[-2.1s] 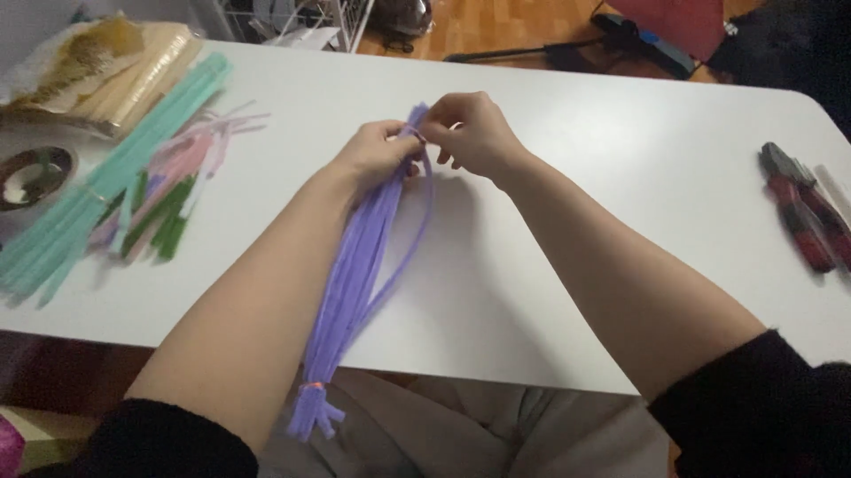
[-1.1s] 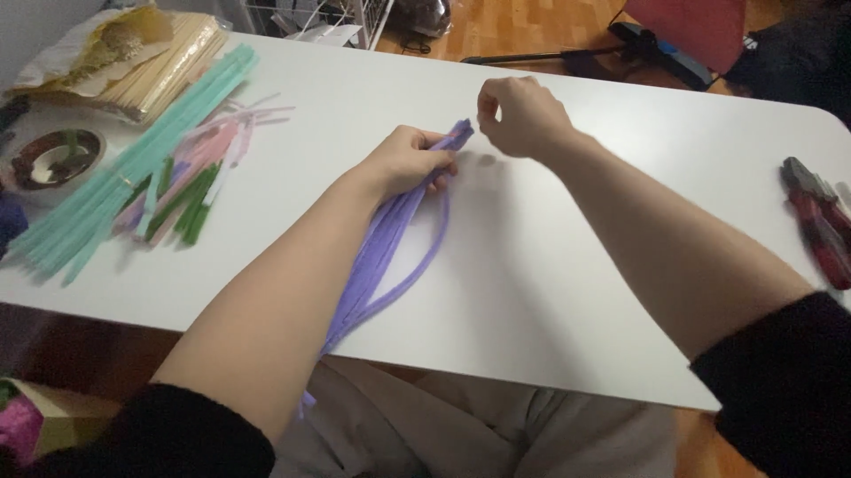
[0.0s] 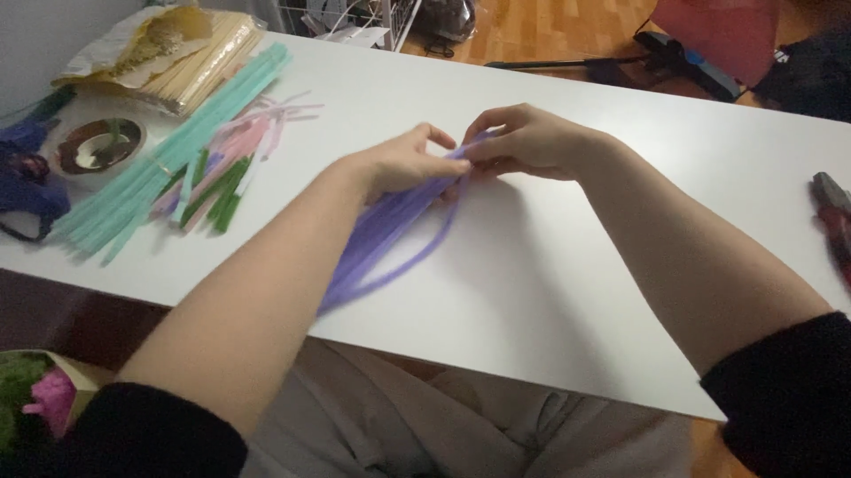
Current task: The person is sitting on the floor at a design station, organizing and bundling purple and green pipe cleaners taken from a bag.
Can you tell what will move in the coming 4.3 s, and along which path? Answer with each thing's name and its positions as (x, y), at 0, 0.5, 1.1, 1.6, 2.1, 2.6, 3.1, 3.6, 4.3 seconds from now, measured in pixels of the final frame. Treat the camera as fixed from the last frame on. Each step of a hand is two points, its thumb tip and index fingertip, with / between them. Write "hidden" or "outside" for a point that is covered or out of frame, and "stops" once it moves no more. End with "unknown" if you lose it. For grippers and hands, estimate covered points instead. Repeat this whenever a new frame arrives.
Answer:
purple pipe cleaner bundle: (383, 236) (392, 196) stops
mint green pipe cleaner bundle: (177, 150) (177, 150) (154, 117) (423, 89) (648, 137) (647, 143) (603, 141) (602, 148) (654, 172)
orange rubber band: (162, 169) hidden hidden hidden (621, 157) (635, 160) (595, 163) hidden hidden
left hand: (467, 163)/(446, 142) (165, 200)/(148, 147) (137, 152)/(113, 136) (414, 136)/(404, 121) (611, 164)/(597, 169) (633, 141)/(619, 195) (604, 146)/(615, 169) (599, 147)/(605, 180) (624, 180)/(630, 193)
right hand: (473, 149)/(466, 144) (476, 104)/(475, 72) (422, 135)/(411, 135) (466, 51)/(427, 72) (662, 116)/(642, 122) (665, 124)/(638, 127) (596, 169)/(614, 158) (573, 209)/(577, 213) (664, 139)/(649, 155)

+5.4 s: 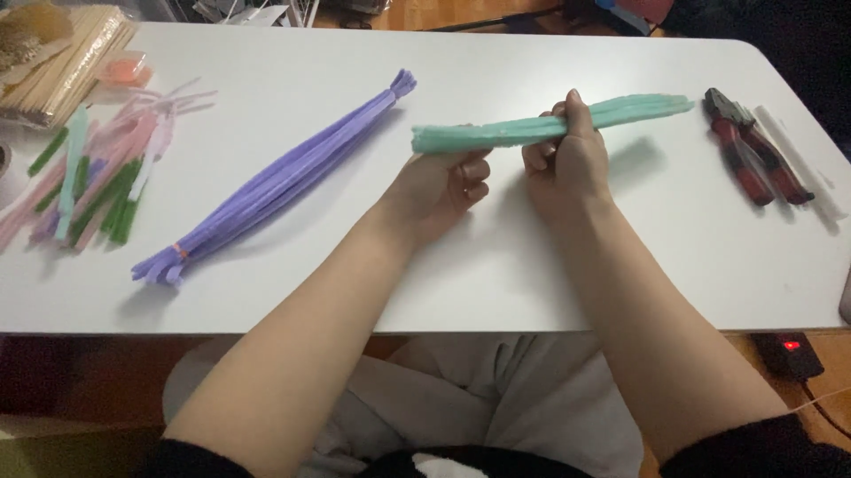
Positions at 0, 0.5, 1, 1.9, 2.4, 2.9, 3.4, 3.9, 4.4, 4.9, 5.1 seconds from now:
mint green pipe cleaner bundle: (552, 126) (552, 131) (553, 132) (553, 133) (547, 123) (532, 117) (524, 105) (520, 121) (516, 125) (528, 127) (533, 129)
orange rubber band: hidden hidden hidden (501, 143) (482, 157) (483, 172) (483, 176) (483, 180) (469, 158) (473, 156) (479, 158)
left hand: (475, 145)/(482, 131) (478, 163)/(489, 149) (485, 179)/(486, 178) (483, 156)/(494, 146) (468, 161)/(476, 149) (464, 169)/(469, 169) (486, 198)/(479, 201) (470, 181)/(473, 184) (471, 165)/(471, 163) (464, 144)/(463, 151) (471, 159)/(472, 148)
right hand: (577, 90)/(565, 114) (515, 111)/(527, 143) (493, 135)/(506, 154) (531, 101)/(529, 135) (509, 112)/(517, 141) (503, 98)/(498, 133) (490, 102)/(489, 143) (501, 98)/(493, 138) (471, 147)/(484, 165) (491, 148)/(495, 158) (499, 149)/(505, 159)

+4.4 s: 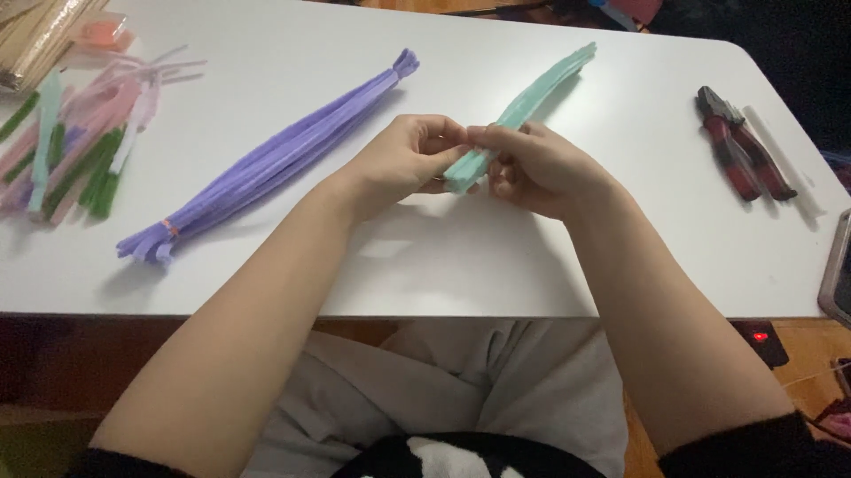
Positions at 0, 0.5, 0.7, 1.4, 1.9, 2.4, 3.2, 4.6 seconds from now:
mint green pipe cleaner bundle: (521, 110) (533, 113) (538, 115) (542, 113) (538, 118) (535, 126) (572, 112) (571, 127)
orange rubber band: (472, 143) (477, 141) (483, 144) (467, 127) (476, 124) (485, 149) (496, 133) (479, 130)
left hand: (476, 150)/(474, 149) (469, 127)/(468, 135) (476, 144)/(476, 133) (415, 89)/(445, 102) (456, 59)/(458, 107) (473, 147)/(449, 148) (512, 140)/(495, 157) (480, 144)/(467, 136)
right hand: (475, 132)/(486, 151) (495, 133)/(498, 144) (503, 135)/(510, 145) (512, 138)/(513, 147) (511, 141)/(499, 147) (505, 143)/(506, 157) (506, 106)/(512, 124) (496, 101)/(500, 135)

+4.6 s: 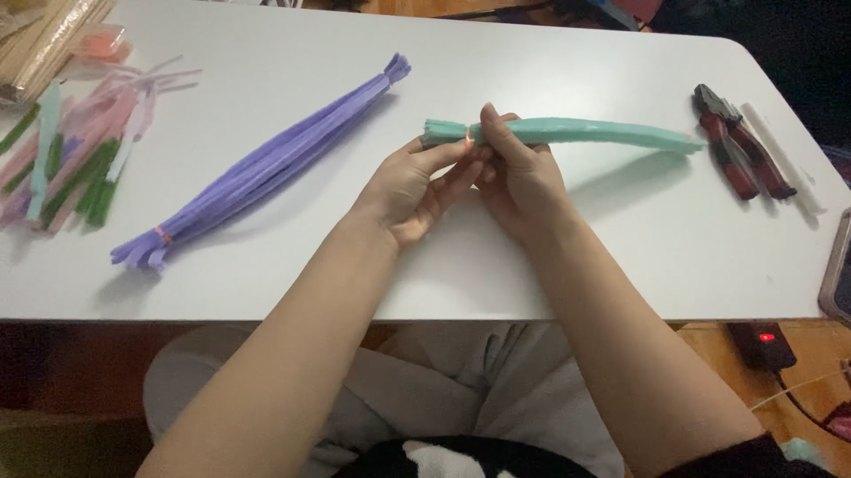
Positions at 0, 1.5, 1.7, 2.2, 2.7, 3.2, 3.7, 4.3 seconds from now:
mint green pipe cleaner bundle: (561, 130) (508, 198) (467, 187) (471, 214) (477, 217) (462, 219) (447, 248) (427, 249)
orange rubber band: (469, 134) (414, 294) hidden hidden hidden hidden (377, 376) (369, 376)
left hand: (471, 148)/(458, 140) (531, 94)/(497, 131) (570, 96)/(552, 151) (568, 174)/(546, 186) (560, 148)/(539, 168) (548, 139)/(529, 184) (543, 121)/(531, 154) (509, 137)/(494, 144)
right hand: (486, 105)/(491, 138) (590, 106)/(574, 115) (557, 101)/(537, 113) (568, 127)/(592, 102) (557, 126)/(562, 121) (562, 120)/(560, 123) (546, 126)/(546, 125) (516, 137)/(520, 124)

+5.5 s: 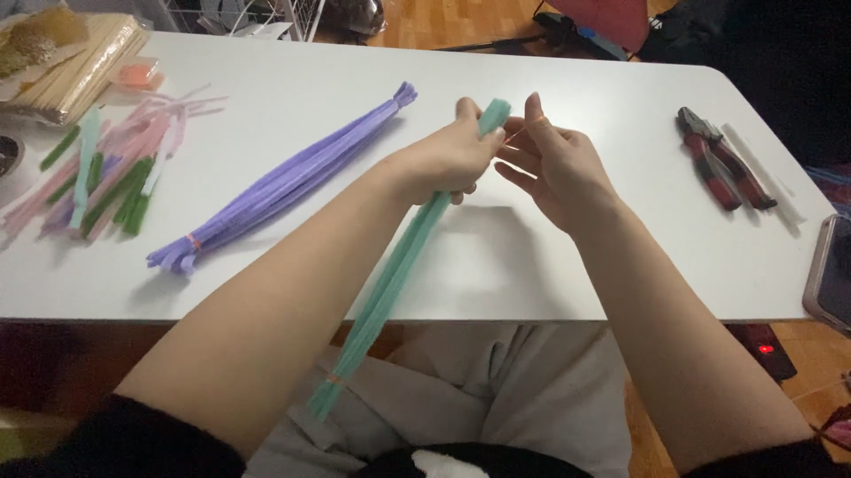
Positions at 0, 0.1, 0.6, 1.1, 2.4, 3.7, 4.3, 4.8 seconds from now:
mint green pipe cleaner bundle: (408, 252) (402, 254) (362, 170) (370, 127) (357, 128) (393, 229) (319, 202) (346, 149)
orange rubber band: (335, 380) (317, 354) (217, 209) (234, 116) (231, 224) hidden hidden hidden
left hand: (499, 129)/(480, 132) (493, 139)/(486, 138) (524, 159)/(511, 139) (521, 165)/(526, 154) (558, 49)/(540, 33) (413, 66)/(404, 80) (414, 143)/(410, 115) (370, 176)/(365, 151)
right hand: (534, 93)/(503, 130) (530, 95)/(504, 133) (554, 99)/(525, 132) (546, 117)/(518, 148) (546, 70)/(529, 91) (452, 80)/(462, 62) (420, 86)/(417, 96) (396, 118)/(385, 127)

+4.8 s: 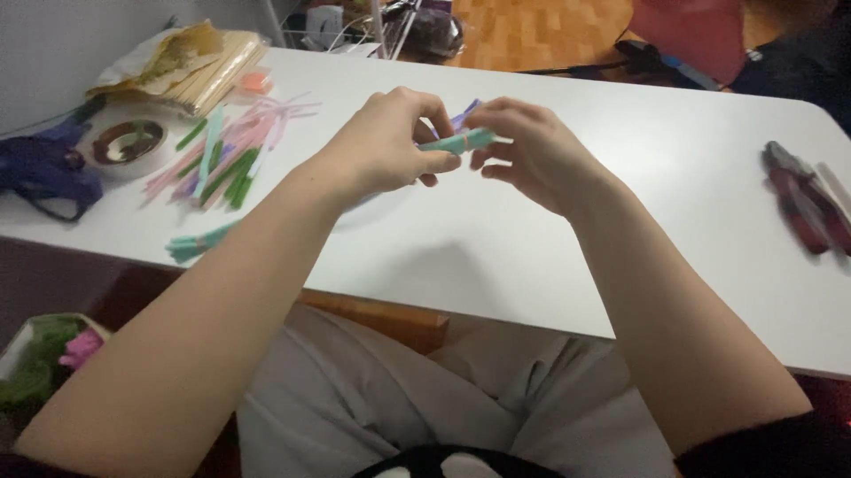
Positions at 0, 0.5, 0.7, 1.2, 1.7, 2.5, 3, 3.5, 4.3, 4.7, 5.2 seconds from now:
purple pipe cleaner bundle: (459, 121) (459, 121) (459, 121) (459, 121) (459, 121) (391, 133) (462, 120) (459, 111) (462, 125) (466, 126) (475, 121)
mint green pipe cleaner bundle: (432, 149) (106, 243) outside outside (84, 350) stops
left hand: (453, 170)/(450, 150) (109, 268)/(123, 263) (15, 372)/(28, 349) (32, 432)/(72, 409) (73, 324)/(73, 292) (364, 199)/(344, 185) (431, 171)/(419, 167) (434, 166)/(422, 164) (419, 160)/(441, 163) (426, 167)/(441, 181) (428, 168)/(430, 195)
right hand: (480, 122)/(469, 131) (221, 146)/(226, 143) outside outside (125, 324)/(103, 279) (373, 164)/(392, 176) (442, 144)/(456, 159) (440, 155)/(442, 169) (459, 154)/(454, 167) stops

